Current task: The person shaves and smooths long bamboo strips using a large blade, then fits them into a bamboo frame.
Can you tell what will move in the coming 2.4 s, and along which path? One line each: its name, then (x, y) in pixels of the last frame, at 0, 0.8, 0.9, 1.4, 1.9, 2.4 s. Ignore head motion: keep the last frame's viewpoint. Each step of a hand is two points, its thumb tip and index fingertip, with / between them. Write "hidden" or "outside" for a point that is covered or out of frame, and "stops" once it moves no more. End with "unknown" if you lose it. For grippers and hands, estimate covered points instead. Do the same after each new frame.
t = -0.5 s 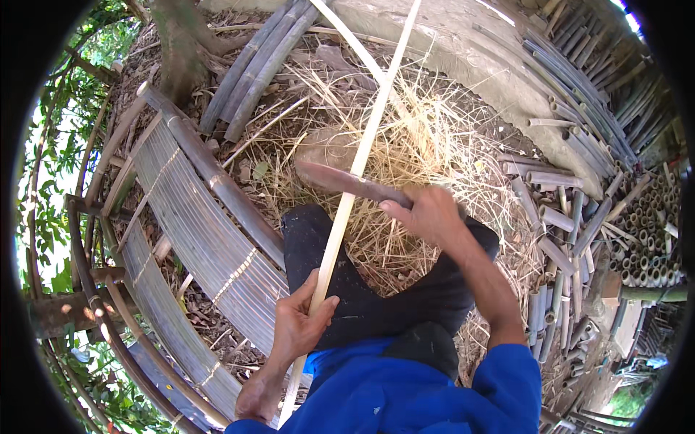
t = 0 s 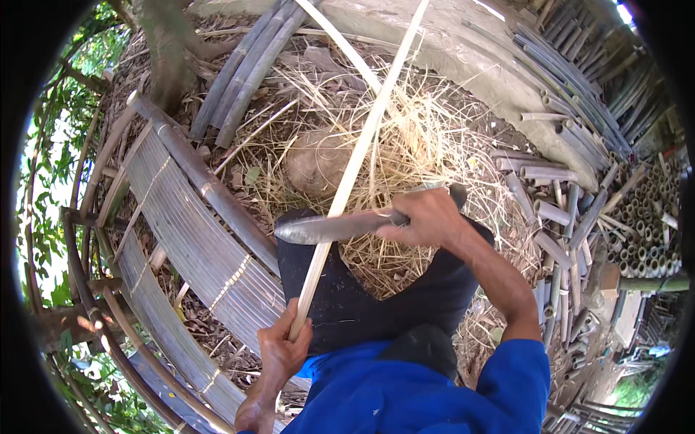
long pale bamboo strip: (350, 179) (359, 186) (359, 168) (354, 168) (384, 189) (367, 143)
large machete blade with dark handle: (358, 224) (394, 123) (393, 143) (347, 219) (441, 128) (366, 164)
thin bamboo sliver: hidden hidden hidden hidden (460, 220) (427, 258)
left hand: (304, 321)/(293, 300) (302, 323)/(300, 302) (318, 291)/(319, 272) (323, 271)/(324, 254) (305, 340)/(307, 324) (328, 252)/(330, 241)
right hand: (395, 191)/(406, 189) (421, 156)/(436, 166) (409, 176)/(420, 185) (358, 242)/(382, 232) (437, 130)/(436, 150) (380, 194)/(389, 200)

